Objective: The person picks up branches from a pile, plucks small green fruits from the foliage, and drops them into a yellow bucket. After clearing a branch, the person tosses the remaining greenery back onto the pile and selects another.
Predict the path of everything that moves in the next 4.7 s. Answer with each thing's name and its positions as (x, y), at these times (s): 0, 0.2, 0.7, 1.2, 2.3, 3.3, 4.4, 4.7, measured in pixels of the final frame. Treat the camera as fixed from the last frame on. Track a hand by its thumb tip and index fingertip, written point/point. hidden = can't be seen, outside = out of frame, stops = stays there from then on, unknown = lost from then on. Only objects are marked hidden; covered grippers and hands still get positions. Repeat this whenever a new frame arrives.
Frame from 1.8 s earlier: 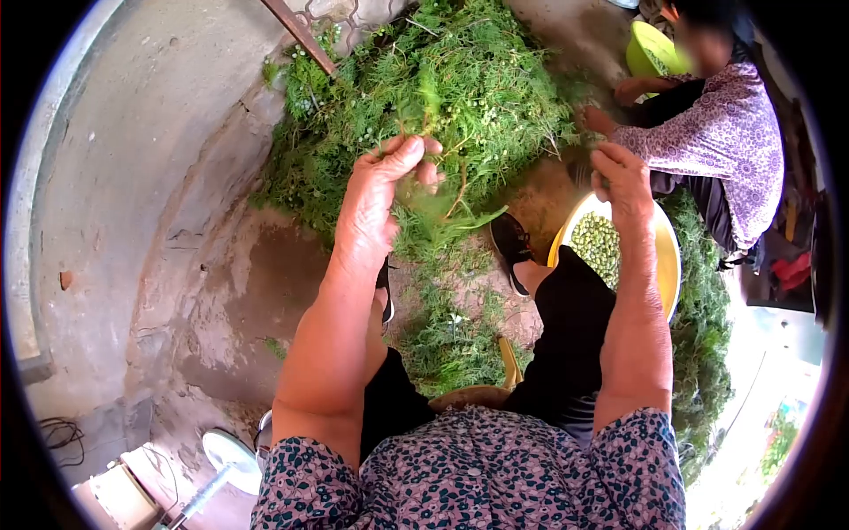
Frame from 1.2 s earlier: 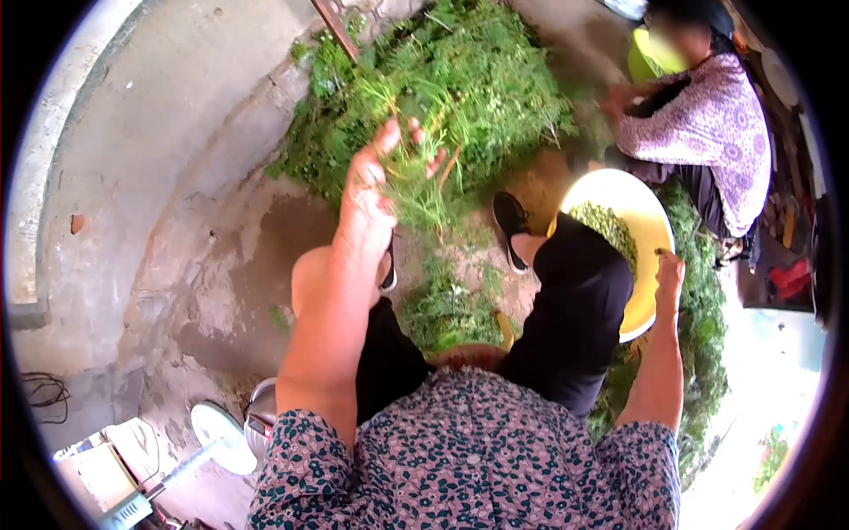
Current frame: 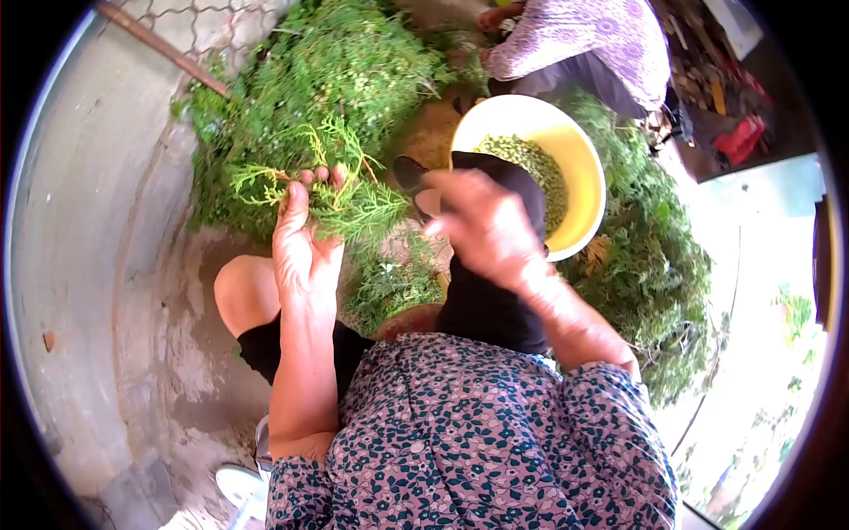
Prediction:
small green cypress sprig: (328, 193) (368, 200) hidden hidden hidden hidden hidden hidden
leafy cypress sprig with pale cones: hidden hidden hidden hidden (334, 156) (214, 128) (241, 102) (245, 103)
left hand: (285, 190)/(299, 178) (321, 189)/(338, 177) (195, 244)/(203, 228) (146, 287)/(149, 271) (176, 166)/(183, 157) (211, 123)/(217, 126) (242, 100)/(239, 95) (247, 102)/(239, 96)
right hand: (441, 213)/(447, 174) (419, 243)/(427, 206) (674, 238)/(667, 235) (458, 121)/(456, 108) (336, 175)/(339, 168) (224, 129)/(230, 118) (253, 91)/(253, 88) (259, 96)/(259, 89)

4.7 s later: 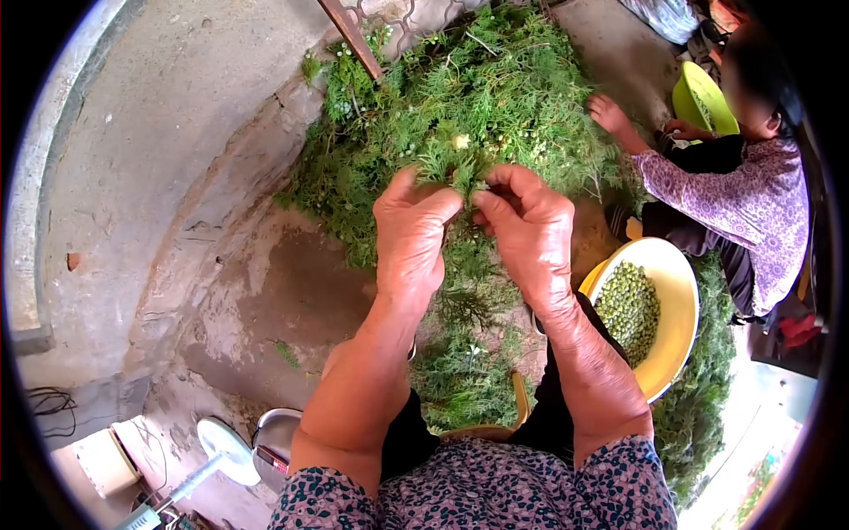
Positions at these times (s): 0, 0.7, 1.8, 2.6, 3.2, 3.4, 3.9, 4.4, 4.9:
leafy cypress sprig with pale cones: (456, 192) (471, 209) (483, 218) (482, 218) (471, 220) (476, 225) (462, 225) (475, 233) (409, 244)
left hand: (460, 193)/(449, 172) (479, 198)/(477, 187) (497, 210)/(493, 208) (486, 193)/(490, 197) (471, 178)/(472, 178) (491, 205)/(488, 195) (480, 209)/(480, 199) (482, 204)/(480, 195) (355, 156)/(372, 165)
right hand: (481, 195)/(485, 181) (481, 189)/(486, 182) (502, 188)/(496, 188) (506, 185)/(495, 174) (533, 169)/(514, 169) (510, 186)/(500, 181) (536, 178)/(526, 176) (504, 197)/(499, 191) (603, 212)/(600, 204)

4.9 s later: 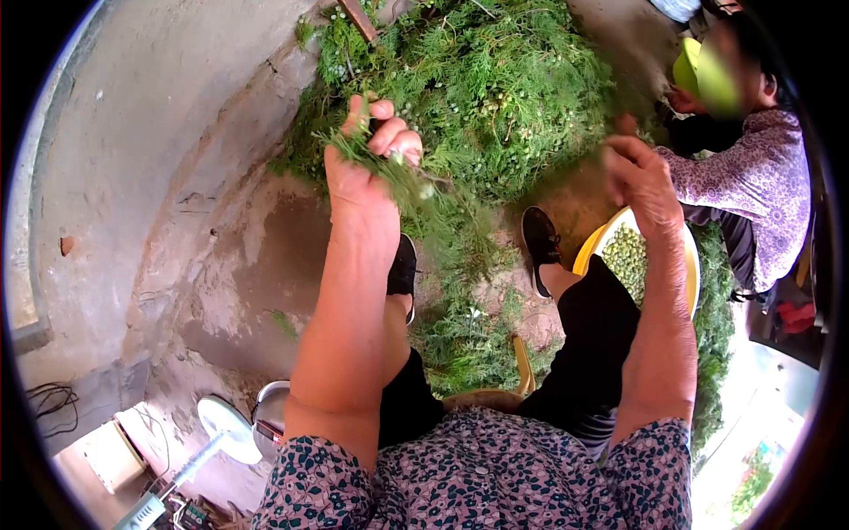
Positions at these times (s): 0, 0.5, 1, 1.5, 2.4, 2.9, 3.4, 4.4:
leafy cypress sprig with pale cones: (409, 183) (420, 196) (478, 162) (512, 125) (452, 128) (655, 250) hidden hidden
left hand: (351, 95)/(370, 102) (370, 101)/(388, 109) (425, 90)/(447, 106) (542, 162)/(538, 167) (449, 113)/(468, 117) (397, 115)/(412, 114) (359, 129)/(370, 126) (312, 152)/(328, 130)
right hand: (608, 159)/(604, 153) (659, 243)/(660, 223) (501, 182)/(495, 167) (562, 169)/(565, 146) (548, 229)/(537, 223) (683, 287)/(682, 300) (676, 309)/(686, 292) (470, 235)/(472, 227)

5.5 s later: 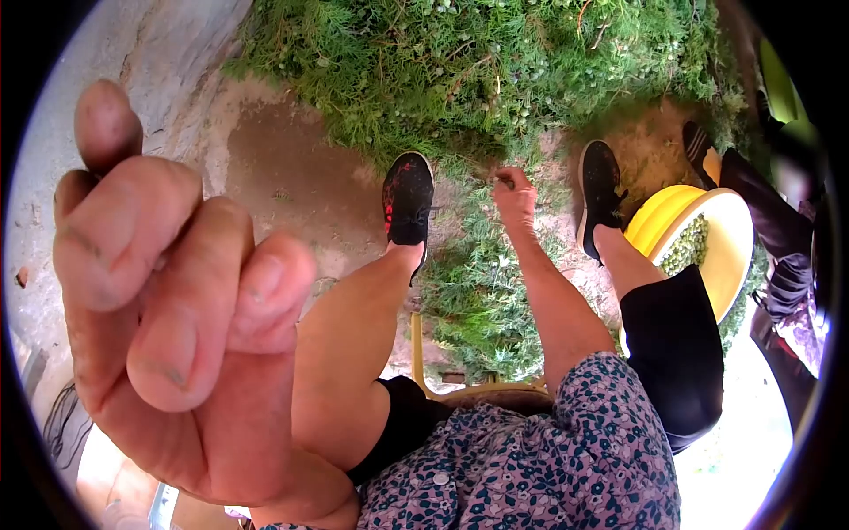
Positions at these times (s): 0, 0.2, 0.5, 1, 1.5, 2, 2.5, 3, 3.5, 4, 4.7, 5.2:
small yellowish cypress sprig: hidden hidden hidden hidden hidden hidden hidden hidden (582, 0) outside (521, 95) (557, 40)
left hand: (88, 215)/(118, 88) (87, 218)/(124, 86) (90, 213)/(133, 72) (88, 209)/(132, 90) (95, 201)/(138, 74) (114, 166)/(183, 52) (119, 31)/outside (44, 133)/(58, 106) unknown
right hand: (501, 180)/(498, 171) (499, 152)/(494, 141) (472, 201)/(460, 186) (484, 153)/(486, 143) (497, 147)/(500, 140) (546, 147)/(545, 137) (717, 150)/(704, 121) (707, 204)/(714, 196) (586, 34)/(590, 28) outside (522, 119)/(520, 134) (600, 62)/(605, 66)

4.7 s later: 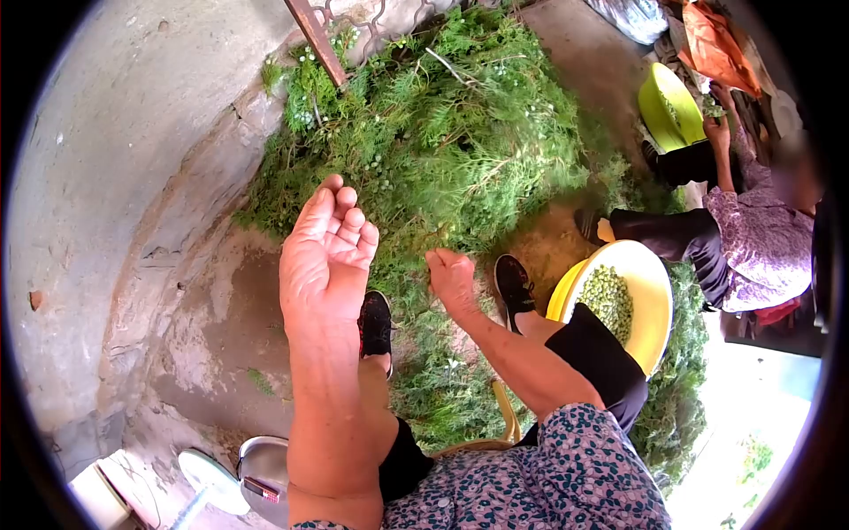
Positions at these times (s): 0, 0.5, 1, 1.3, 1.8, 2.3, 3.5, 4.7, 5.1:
small yellowish cypress sprig: (430, 238) (452, 196) hidden hidden hidden hidden hidden hidden hidden
long cypress branch with cone clusters: (480, 170) (480, 170) (523, 151) (554, 153) hidden (667, 500) (610, 327) (645, 321) (647, 321)
left hand: (322, 189)/(332, 182) (327, 191)/(340, 181) (368, 185)/(382, 178) (397, 189)/(405, 184) (466, 210)/(505, 224) (485, 248)/(471, 196) (501, 223)/(489, 220) (533, 246)/(535, 246) (559, 260)/(552, 257)
right hand: (432, 252)/(433, 261) (479, 202)/(484, 203) (555, 147)/(567, 153) (570, 132)/(567, 133) (572, 202)/(571, 180) (557, 271)/(534, 258) (541, 263)/(547, 248) (596, 239)/(565, 209) (608, 234)/(567, 220)

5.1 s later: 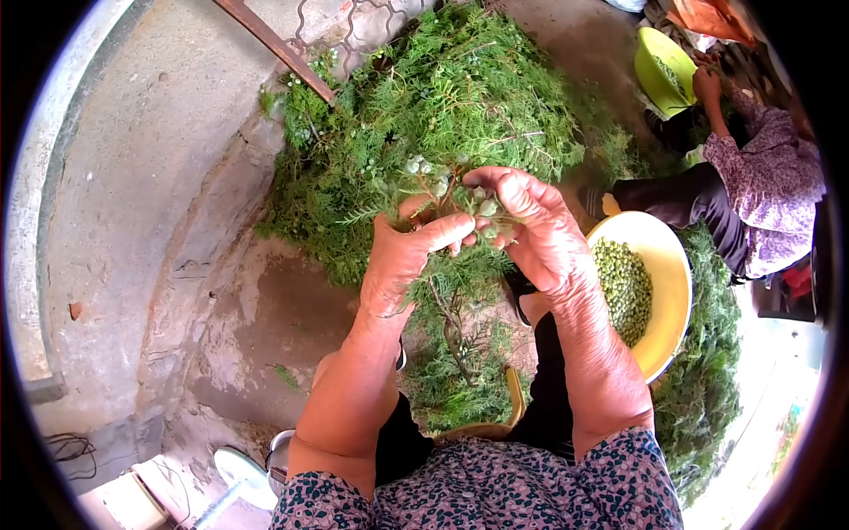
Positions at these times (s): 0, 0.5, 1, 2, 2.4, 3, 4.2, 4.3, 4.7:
long cypress branch with cone clusters: (447, 232) (453, 238) (442, 231) (453, 240) (436, 234) (435, 227) (453, 245) (456, 253) (474, 376)
left hand: (468, 215)/(467, 215) (469, 217)/(467, 211) (457, 215)/(453, 215) (470, 224)/(464, 222) (444, 199)/(445, 211) (465, 211)/(460, 219) (481, 223)/(475, 250) (490, 242)/(476, 257) (494, 348)/(500, 330)
right hand: (507, 180)/(475, 178) (495, 194)/(494, 179) (492, 186)/(481, 191) (475, 217)/(469, 202) (504, 188)/(499, 181) (533, 157)/(525, 158) (569, 198)/(559, 185) (575, 212)/(563, 200) (556, 330)/(541, 322)

